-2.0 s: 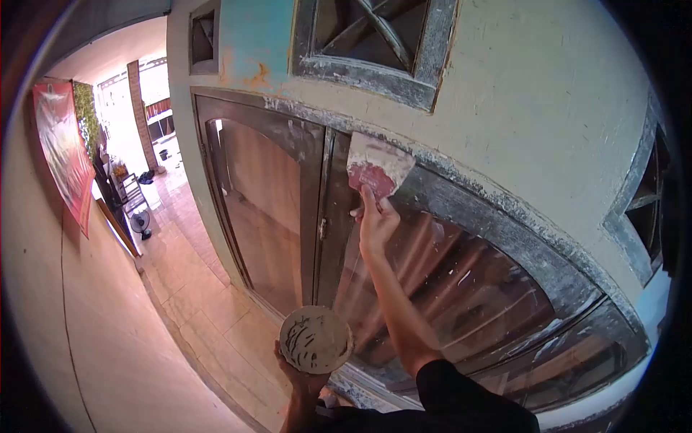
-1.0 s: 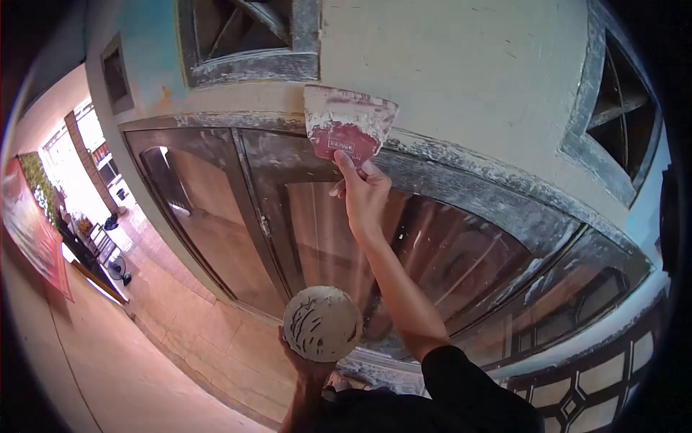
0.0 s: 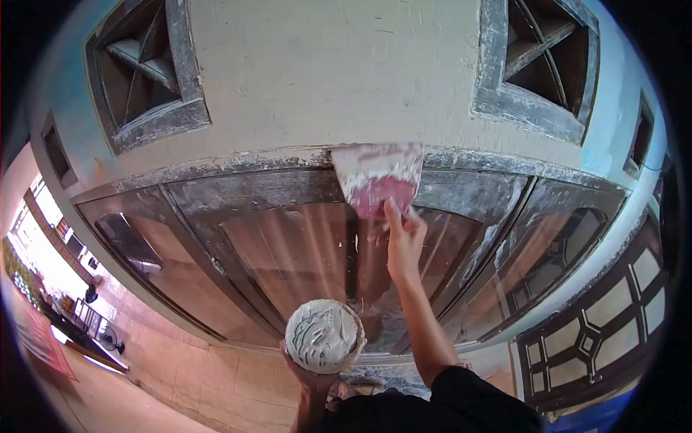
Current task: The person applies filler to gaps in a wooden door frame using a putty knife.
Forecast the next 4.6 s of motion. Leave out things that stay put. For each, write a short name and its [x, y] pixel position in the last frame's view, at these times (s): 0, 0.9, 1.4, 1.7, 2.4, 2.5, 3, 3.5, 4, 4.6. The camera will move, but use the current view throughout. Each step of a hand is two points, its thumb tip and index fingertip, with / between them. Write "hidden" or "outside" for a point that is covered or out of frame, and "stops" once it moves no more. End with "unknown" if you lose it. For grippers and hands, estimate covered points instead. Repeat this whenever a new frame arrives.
red putty knife: [378, 179] [445, 181] [463, 186] [484, 157] [459, 201] [471, 193] [465, 189] [456, 181] [460, 184] [434, 150]
round tub of filler: [324, 337] [346, 330] [358, 331] [357, 332] [352, 332] [351, 332] [348, 333] [345, 334] [348, 332] [351, 329]
left hand: [279, 343]/[309, 320] [303, 332]/[333, 311] [317, 330]/[346, 312] [316, 331]/[345, 311] stops
right hand: [391, 202]/[381, 202] [456, 203]/[446, 207] [472, 207]/[461, 210] [495, 186]/[483, 184] [472, 221]/[461, 221] [482, 216]/[470, 215] [475, 212]/[465, 217] [467, 205]/[453, 205] [468, 207]/[458, 209] [449, 181]/[439, 187]

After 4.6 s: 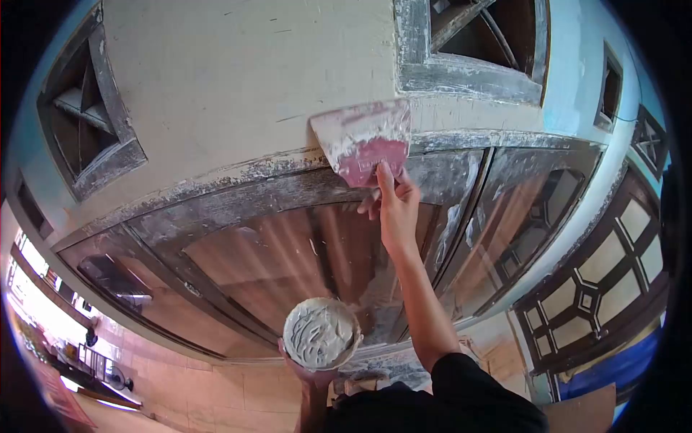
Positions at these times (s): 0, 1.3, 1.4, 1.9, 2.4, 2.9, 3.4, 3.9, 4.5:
red putty knife: [364, 141] [319, 135] [326, 173] [334, 192] [313, 201] [305, 205] [312, 212] [275, 230] [188, 228]
round tub of filler: [321, 333] [309, 336] [311, 338] [305, 340] [292, 346] [292, 351] [294, 352] [292, 353] [272, 363]
left hand: [281, 339]/[305, 318] [269, 347]/[293, 323] [270, 348]/[294, 323] [265, 351]/[288, 325] [254, 360]/[274, 334] [252, 362]/[275, 334] [257, 362]/[277, 336] [256, 365]/[275, 339] [240, 380]/[255, 353]
right hand: [385, 171]/[377, 179] [339, 169]/[331, 171] [342, 197]/[335, 199] [347, 213]/[339, 210] [331, 218]/[324, 221] [316, 221]/[311, 218] [324, 229]/[318, 225] [302, 237]/[293, 240] [213, 229]/[208, 237]

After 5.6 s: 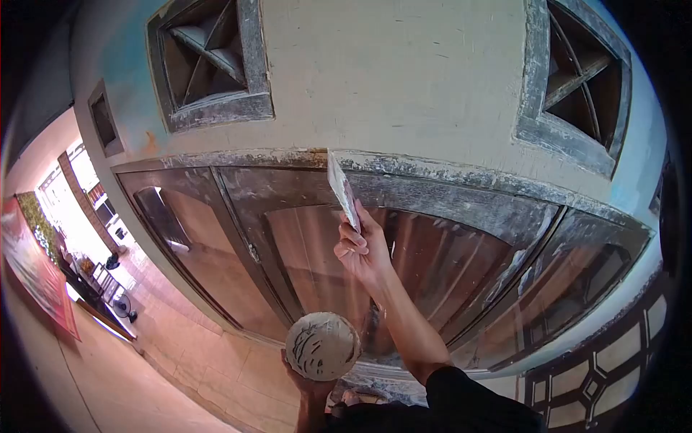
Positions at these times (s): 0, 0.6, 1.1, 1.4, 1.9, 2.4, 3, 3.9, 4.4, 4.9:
red putty knife: [343, 192] [403, 198] [475, 207] [531, 227] [467, 299] [471, 311] [472, 304] [465, 308] [443, 325] [435, 330]
round tub of filler: [322, 346] [338, 345] [359, 343] [369, 339] [401, 317] [405, 319] [405, 322] [401, 325] [403, 327] [407, 328]
left hand: [282, 352]/[307, 331] [299, 347]/[326, 329] [320, 342]/[351, 323] [330, 336]/[362, 319] [358, 313]/[387, 298] [362, 312]/[398, 298] [362, 314]/[397, 301] [361, 317]/[394, 307] [362, 317]/[396, 308] [368, 318]/[400, 308]
right hand: [361, 203]/[346, 212] [410, 215]/[405, 210] [475, 225]/[471, 217] [525, 243]/[521, 236] [476, 322]/[478, 307] [482, 340]/[477, 325] [484, 331]/[478, 317] [488, 310]/[485, 314] [459, 324]/[460, 321] [449, 329]/[455, 320]

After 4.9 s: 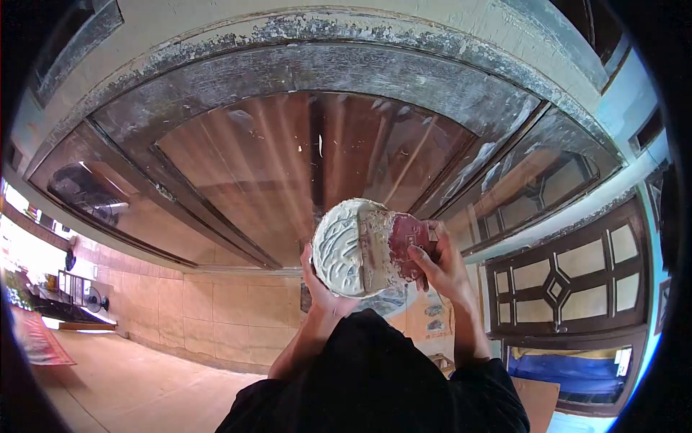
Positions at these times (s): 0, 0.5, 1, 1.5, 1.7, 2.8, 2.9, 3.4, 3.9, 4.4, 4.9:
red putty knife: [394, 249] [427, 221] [422, 234] [445, 202] [513, 163] [571, 110] [563, 105] [557, 119] [545, 123] [524, 117] [505, 110]
round tub of filler: [357, 248] [352, 239] [356, 230] [350, 229] [337, 239] [352, 241] [351, 240] [352, 243] [354, 245] [348, 254] [338, 259]
left hand: [305, 244]/[343, 222] [302, 236]/[340, 217] [308, 224]/[345, 206] [301, 223]/[335, 203] [290, 236]/[321, 213] [307, 241]/[339, 214] [305, 236]/[338, 213] [306, 239]/[335, 217] [306, 242]/[336, 219] [297, 253]/[331, 227] [285, 261]/[321, 233]
right hand: [412, 248]/[417, 234] [450, 233]/[431, 241] [433, 242]/[434, 229] [481, 223]/[465, 205] [526, 190]/[530, 179] [575, 135]/[570, 132] [566, 127]/[560, 123] [559, 139]/[554, 135] [547, 146]/[544, 143] [532, 143]/[525, 140] [515, 134]/[507, 129]

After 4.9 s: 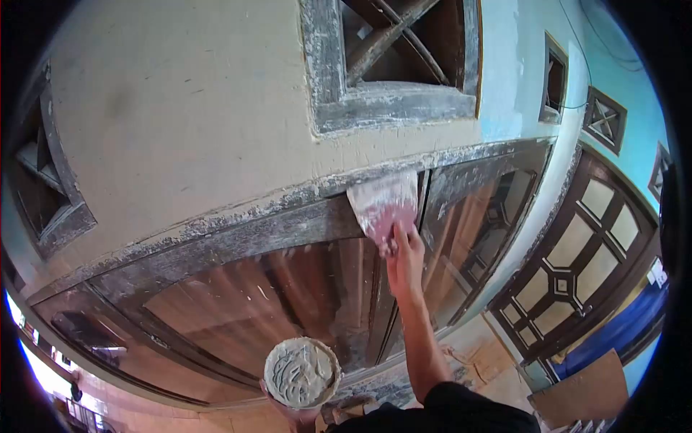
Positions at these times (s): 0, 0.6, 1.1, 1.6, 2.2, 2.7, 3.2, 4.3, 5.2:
red putty knife: [385, 206] [381, 206] [384, 201] [367, 197] [334, 187] [326, 189] [323, 202] [353, 217] [355, 233]
round tub of filler: [302, 372] [293, 374] [294, 371] [294, 370] [290, 369] [288, 367] [287, 368] [285, 373] [284, 376]
left hand: [260, 382]/[282, 356] [254, 383]/[274, 359] [255, 377]/[276, 354] [254, 377]/[277, 355] [250, 378]/[273, 354] [249, 374]/[273, 352] [247, 376]/[271, 353] [247, 380]/[270, 356] [246, 383]/[266, 360]
right hand: [400, 221]/[395, 220] [395, 225]/[389, 223] [401, 219]/[394, 216] [380, 215]/[378, 211] [354, 206]/[349, 202] [343, 209]/[339, 208] [340, 221]/[335, 218] [369, 236]/[363, 232] [375, 250]/[368, 252]

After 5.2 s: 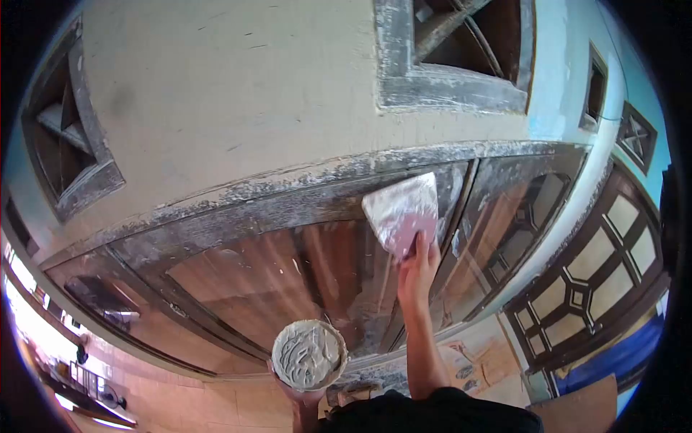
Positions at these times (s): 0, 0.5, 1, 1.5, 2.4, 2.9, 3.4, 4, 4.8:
red putty knife: [403, 213] [259, 249] [289, 216] [344, 207] [396, 255] [380, 293] [413, 302] [378, 330] [384, 309]
round tub of filler: [309, 355] [294, 362] [293, 360] [292, 358] [315, 341] [332, 327] [327, 334] [335, 339] [327, 338]
left hand: [268, 360]/[293, 338] [257, 371]/[279, 348] unknown
right hand: [422, 232]/[415, 234] [288, 249]/[272, 250] [294, 239]/[281, 240] [349, 226]/[333, 228] [429, 261]/[417, 254] [401, 319]/[394, 305] [437, 318]/[423, 315] [398, 310]/[397, 314] [408, 308]/[401, 305]

